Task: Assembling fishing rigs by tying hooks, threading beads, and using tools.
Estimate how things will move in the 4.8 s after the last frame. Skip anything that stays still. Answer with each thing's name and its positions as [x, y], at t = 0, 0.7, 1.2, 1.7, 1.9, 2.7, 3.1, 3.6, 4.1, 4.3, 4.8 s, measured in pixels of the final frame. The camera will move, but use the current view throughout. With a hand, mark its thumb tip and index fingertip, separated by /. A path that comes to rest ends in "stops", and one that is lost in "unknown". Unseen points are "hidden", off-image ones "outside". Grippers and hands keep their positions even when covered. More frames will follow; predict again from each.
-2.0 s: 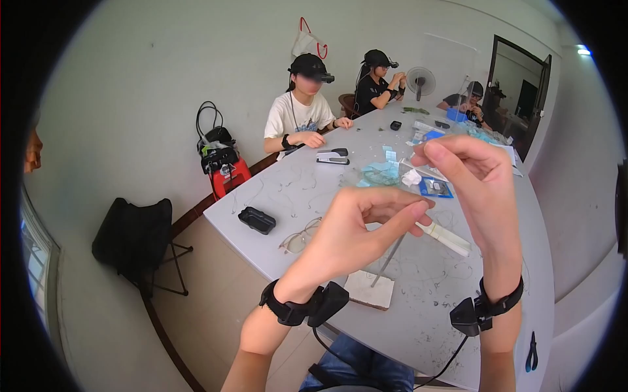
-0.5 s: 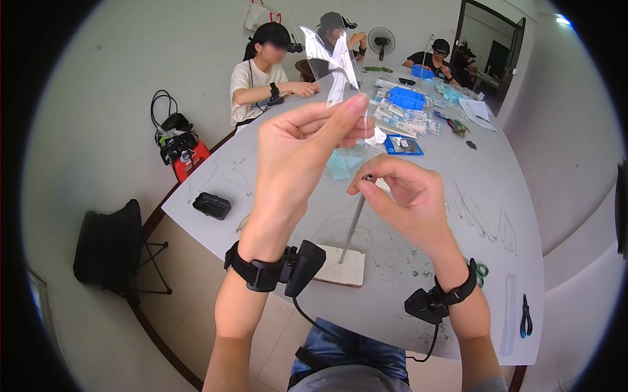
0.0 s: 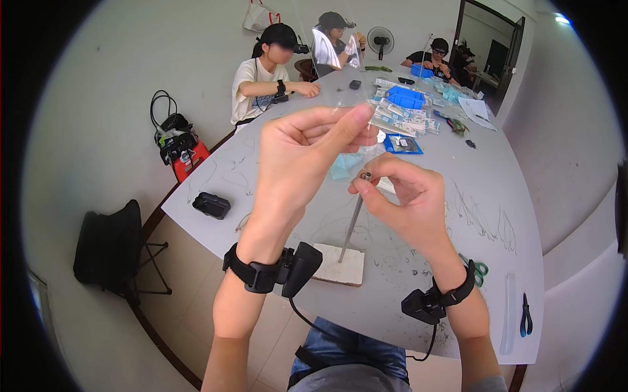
clear plastic sleeve: [342, 73] [365, 177] [360, 192] [356, 200] [354, 195] [382, 92] [542, 143] [481, 162] [495, 204] [484, 115] [342, 139]
left hand: [364, 115]/[367, 113] [359, 210]/[362, 204] [350, 247]/[352, 235] [354, 184]/[352, 173] [352, 181]/[348, 175] [373, 6]/[377, 1] unknown
right hand: [358, 193]/[363, 185] [372, 224]/[378, 196] [358, 208]/[363, 196] [357, 208]/[360, 197] [351, 212]/[355, 203] [380, 157]/[399, 99] [543, 130]/[509, 59] [485, 216]/[472, 208] [496, 214]/[487, 214] [488, 134]/[484, 139] [356, 131]/[355, 134]

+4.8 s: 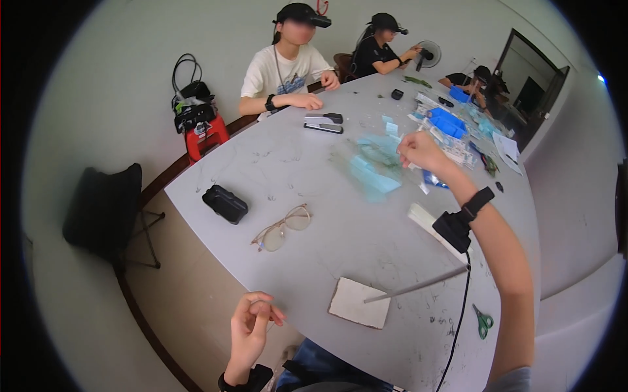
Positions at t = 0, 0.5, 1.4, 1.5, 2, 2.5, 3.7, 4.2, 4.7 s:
clear plastic sleeve: [385, 157] [349, 169] hidden hidden hidden hidden hidden hidden hidden
left hand: [267, 305]/[271, 298] [272, 308]/[276, 302] [310, 340]/[316, 332] [312, 343]/[318, 333] [306, 347]/[312, 336] [325, 345]/[329, 339] [329, 341]/[332, 339] [337, 346]/[344, 341] [331, 344]/[336, 346]
right hand: [402, 153]/[400, 155] [359, 173]/[364, 173] [563, 295]/[560, 292] [558, 320]/[555, 318] [506, 341]/[512, 336] [523, 286]/[526, 284] [525, 278]/[522, 278] [524, 275]/[523, 273] [520, 280]/[522, 275]

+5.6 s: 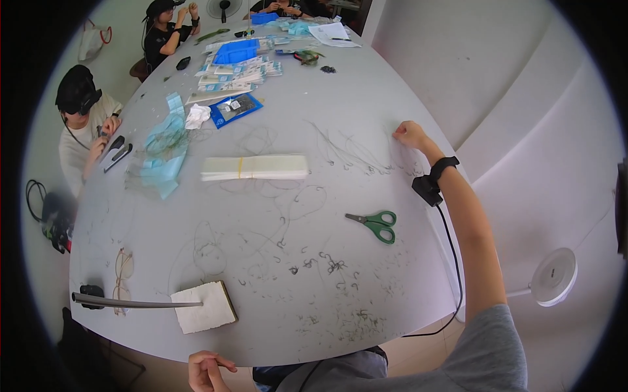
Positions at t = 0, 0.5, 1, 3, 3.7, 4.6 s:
green fishing line with hooks: [400, 149] [420, 138] [483, 147] outside outside [287, 384]
left hand: [211, 357]/[217, 355] [211, 357]/[218, 356] [215, 360]/[222, 357] [320, 384]/[317, 384] [279, 378]/[286, 381] [264, 368]/[259, 368]
right hand: [393, 135]/[397, 134] [422, 122]/[421, 125] [485, 121]/[480, 125] [339, 382]/[337, 378] [349, 353]/[341, 350] [324, 350]/[324, 349]

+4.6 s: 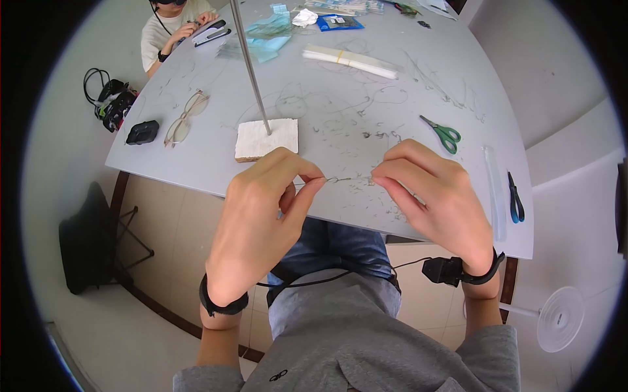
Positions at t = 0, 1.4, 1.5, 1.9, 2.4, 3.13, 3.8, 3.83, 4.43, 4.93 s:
green fishing line with hooks: [345, 178] [393, 162] [402, 156] [419, 114] [401, 103] [425, 91] [375, 128] [376, 128] [351, 224] [328, 217]
left hand: [314, 185]/[311, 180] [360, 135]/[366, 160] [359, 108]/[364, 141] [362, 27]/[380, 80] outside/[356, 32] [355, 5]/[397, 60] [344, 38]/[385, 94] [341, 40]/[383, 96] [298, 280]/[306, 295] [280, 257]/[295, 172]
right hand: [383, 185]/[386, 178] [404, 166]/[398, 173] [419, 158]/[411, 170] [427, 157]/[410, 176] [400, 179]/[383, 172] [352, 190]/[347, 187] [354, 211]/[353, 208] [355, 210]/[355, 207] [395, 190]/[397, 190] [375, 213]/[369, 211]

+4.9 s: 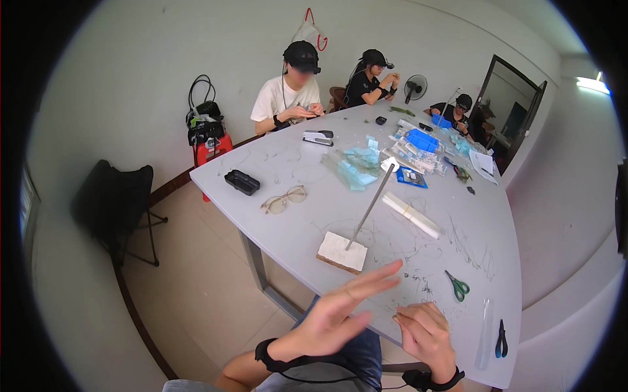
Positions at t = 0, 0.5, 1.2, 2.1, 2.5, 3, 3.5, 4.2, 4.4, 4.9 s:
left hand: [368, 316]/[392, 278] [388, 323]/[391, 316] [379, 314]/[379, 310] [388, 319]/[386, 317] [381, 315]/[380, 312] [378, 313]/[379, 310] [377, 318]/[378, 312] [381, 319]/[385, 312] [380, 320]/[382, 312] [377, 323]/[383, 314]
right hand: [403, 322]/[402, 318] [405, 334]/[397, 323] [398, 326]/[398, 316] [402, 330]/[406, 314] [401, 315]/[404, 308] [399, 315]/[392, 316] [392, 322]/[389, 319] [391, 321]/[389, 319] [393, 320]/[394, 313] [392, 321]/[393, 317]

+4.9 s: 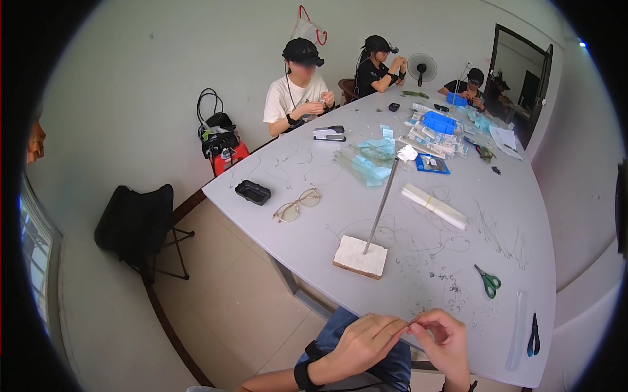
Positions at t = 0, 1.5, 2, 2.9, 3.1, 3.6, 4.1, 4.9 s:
green fishing line with hooks: [408, 324] [411, 332] [416, 333] [414, 332] [415, 332] [419, 334] stops
left hand: [398, 331]/[404, 322] [396, 334]/[403, 332] [403, 338]/[408, 334] [403, 338]/[406, 330] [402, 340]/[407, 330] [403, 341]/[408, 330] [407, 341]/[410, 333] [410, 340]/[414, 334]
right hand: [414, 328]/[415, 324] [421, 334]/[424, 330] [423, 336]/[425, 330] [414, 336]/[426, 323] [415, 339]/[425, 327] [419, 336]/[429, 326] [413, 340]/[423, 327] [421, 342]/[428, 337]

